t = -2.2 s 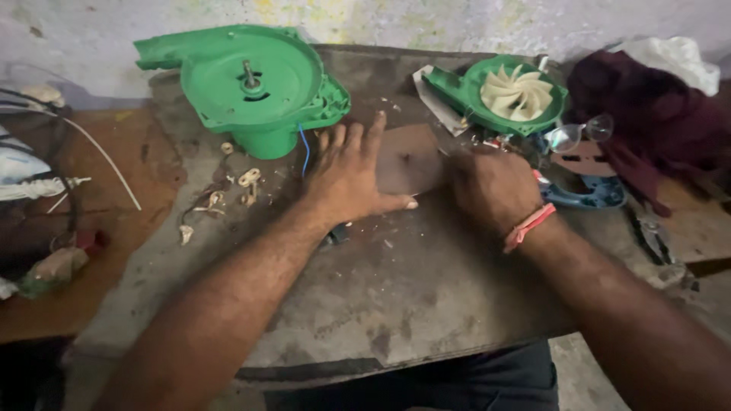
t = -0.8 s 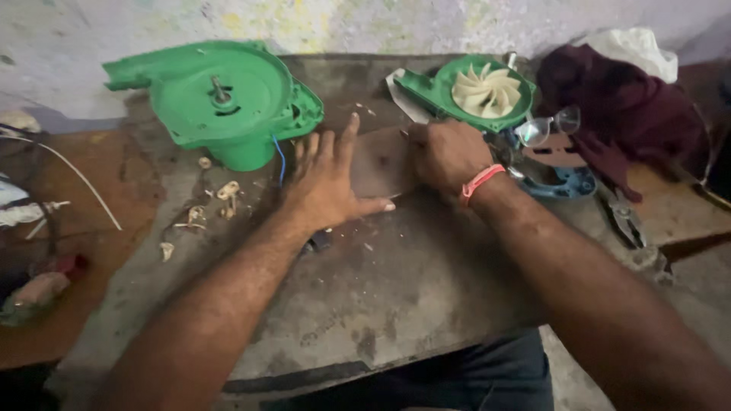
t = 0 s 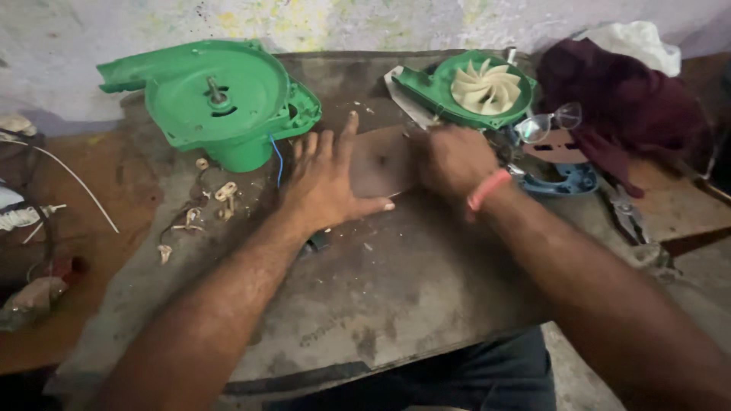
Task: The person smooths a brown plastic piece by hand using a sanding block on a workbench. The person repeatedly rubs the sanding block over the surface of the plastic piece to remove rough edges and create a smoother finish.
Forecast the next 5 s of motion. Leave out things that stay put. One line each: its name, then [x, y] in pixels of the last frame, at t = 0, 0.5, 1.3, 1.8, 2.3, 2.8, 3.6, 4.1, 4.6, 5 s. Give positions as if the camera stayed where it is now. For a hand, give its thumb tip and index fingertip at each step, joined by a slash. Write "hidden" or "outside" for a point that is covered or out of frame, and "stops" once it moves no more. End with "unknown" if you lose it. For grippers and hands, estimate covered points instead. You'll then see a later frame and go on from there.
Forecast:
thin yellowish screwdriver: [412, 140] [415, 138] [422, 155] [424, 148] [421, 142] [417, 137] [507, 108] [367, 137] [328, 172] [345, 161]
left hand: [390, 208]/[351, 109] [388, 209]/[352, 109] [389, 207]/[354, 108] [391, 209]/[356, 111] [393, 209]/[357, 107] [394, 210]/[358, 107] [402, 174]/[374, 111] [364, 114]/[369, 126] [324, 179]/[320, 170] [334, 167]/[344, 149]
right hand: [431, 166]/[436, 162] [424, 148]/[418, 137] [440, 180]/[426, 162] [442, 172]/[424, 153] [445, 163]/[428, 149] [433, 153]/[414, 137] [485, 123]/[478, 109] [412, 161]/[410, 142] [409, 159]/[410, 151] [415, 159]/[412, 151]

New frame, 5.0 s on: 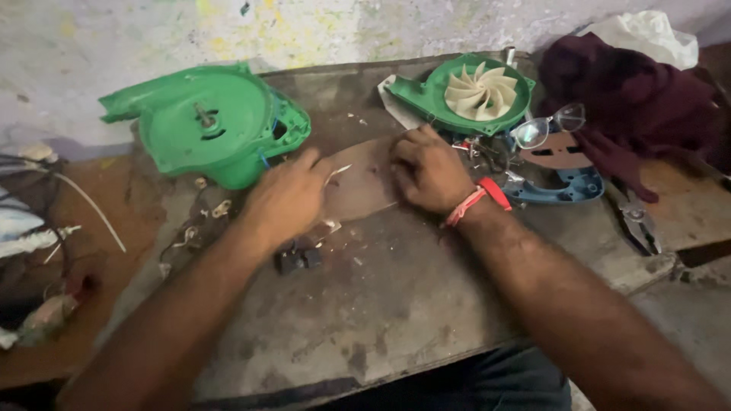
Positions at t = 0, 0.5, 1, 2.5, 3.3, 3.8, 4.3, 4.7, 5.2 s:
brown iron-shaped plate: [360, 180] [360, 180] [360, 180] [360, 180] [374, 168] [368, 173] [354, 184] stops
thin yellowish screwdriver: [330, 176] [368, 144] [368, 143] [423, 119] [436, 130] [429, 183] stops
left hand: [319, 183]/[328, 164] [355, 163]/[354, 161] [354, 149]/[356, 149] [408, 172]/[412, 116] [387, 165]/[366, 119] [390, 165]/[363, 140] [390, 169]/[363, 141] [388, 171]/[362, 146] [384, 166]/[361, 139]
right hand: [398, 170]/[395, 162] [407, 169]/[402, 156] [405, 169]/[402, 156] [417, 135]/[416, 135] [437, 145]/[433, 123] [444, 202]/[435, 185] [447, 213]/[427, 190] [445, 207]/[435, 189] [454, 216]/[434, 194]

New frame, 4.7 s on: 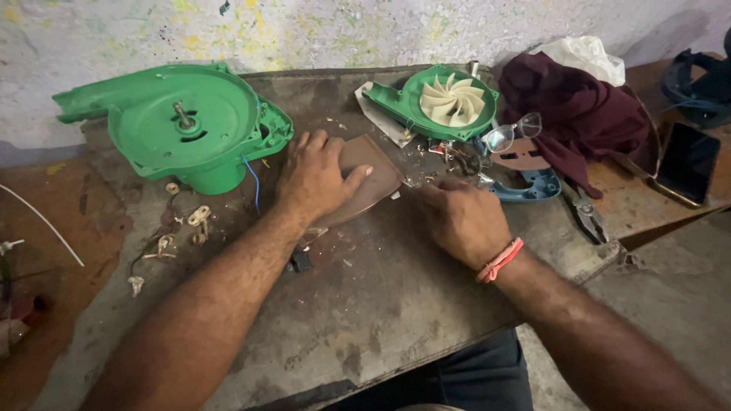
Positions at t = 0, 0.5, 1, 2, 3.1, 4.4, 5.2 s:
thin yellowish screwdriver: [410, 187] [409, 186] [408, 185] [393, 167] [375, 152] [400, 161] hidden
left hand: [366, 172]/[338, 148] [361, 168]/[337, 141] [364, 170]/[340, 145] [360, 169]/[336, 123] [354, 170]/[328, 114] [250, 197]/[253, 178] [270, 236]/[252, 228]
right hand: [425, 206]/[415, 189] [433, 214]/[413, 194] [426, 206]/[416, 190] [405, 185]/[404, 179] [400, 178]/[385, 167] [408, 185]/[404, 169] [427, 184]/[429, 173]

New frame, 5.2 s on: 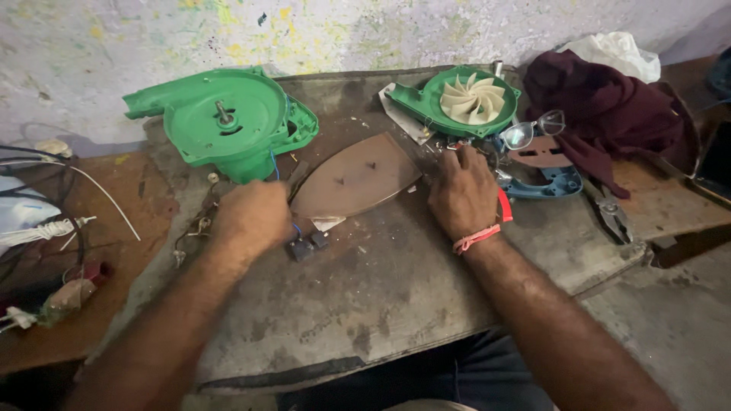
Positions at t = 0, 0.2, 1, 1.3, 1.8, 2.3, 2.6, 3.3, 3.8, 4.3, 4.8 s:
brown iron-shaped plate: [356, 177] [356, 177] [356, 177] [356, 177] [372, 172] [363, 178] stops
small flat abrasive strip: [297, 178] [298, 179] [407, 179] [445, 161] [432, 152] [414, 171] [407, 168] [399, 138] [414, 151] [410, 173] [412, 173]
left hand: [292, 217]/[276, 210] [287, 212]/[276, 207] [383, 203]/[398, 187] [330, 121]/[363, 98] [389, 169]/[359, 122] [375, 170]/[367, 121] stops
right hand: [441, 174]/[443, 163] [443, 177]/[444, 165] [411, 196]/[406, 166] [444, 164]/[441, 152] [441, 157]/[437, 152] [405, 184]/[414, 173] [399, 176]/[404, 164] [391, 148]/[401, 139] [399, 147]/[407, 127] [404, 188]/[417, 183] [398, 180]/[402, 164]

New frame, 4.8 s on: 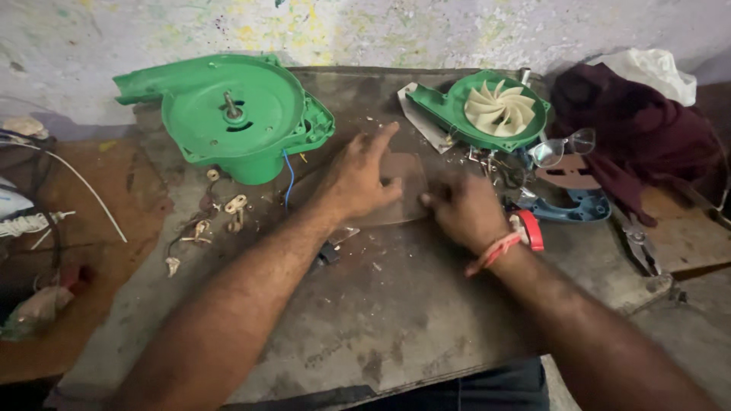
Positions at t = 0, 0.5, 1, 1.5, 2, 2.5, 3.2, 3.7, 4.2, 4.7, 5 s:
small flat abrasive strip: [434, 186] [428, 184] [430, 182] [448, 183] [427, 181] [430, 182] [422, 147] [413, 143] [413, 140] [418, 142] [423, 182]
right hand: [419, 193]/[424, 175] [415, 193]/[425, 184] [420, 191]/[432, 185] [436, 193]/[446, 187] [415, 188]/[423, 172] [415, 192]/[425, 185] [406, 155]/[418, 148] [401, 154]/[410, 147] [399, 151]/[412, 146] [404, 153]/[414, 144] [415, 191]/[420, 172]

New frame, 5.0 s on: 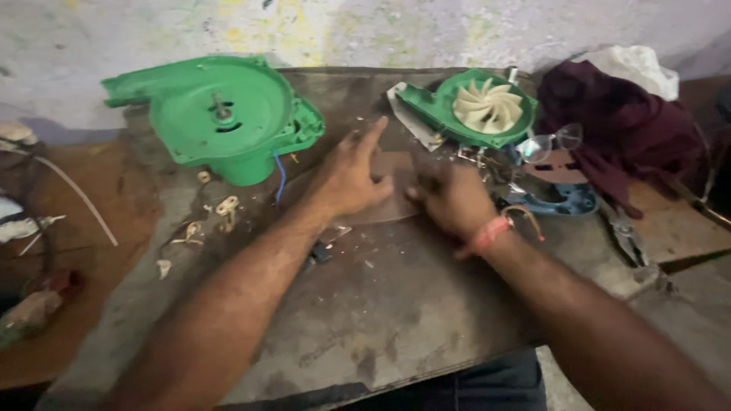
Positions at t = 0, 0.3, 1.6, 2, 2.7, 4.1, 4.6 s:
small flat abrasive strip: [420, 180] [411, 151] [414, 161] [420, 174] [409, 142] [411, 153] [413, 164]
left hand: [388, 179]/[382, 115] [388, 179]/[380, 112] [386, 181]/[381, 117] [388, 179]/[382, 115] [387, 180]/[383, 113] [377, 158]/[379, 116] [375, 156]/[378, 114]
right hand: [413, 189]/[417, 171] [401, 165]/[410, 156] [404, 171]/[411, 161] [412, 183]/[421, 175] [398, 147]/[407, 141] [402, 160]/[406, 156] [398, 169]/[403, 162]

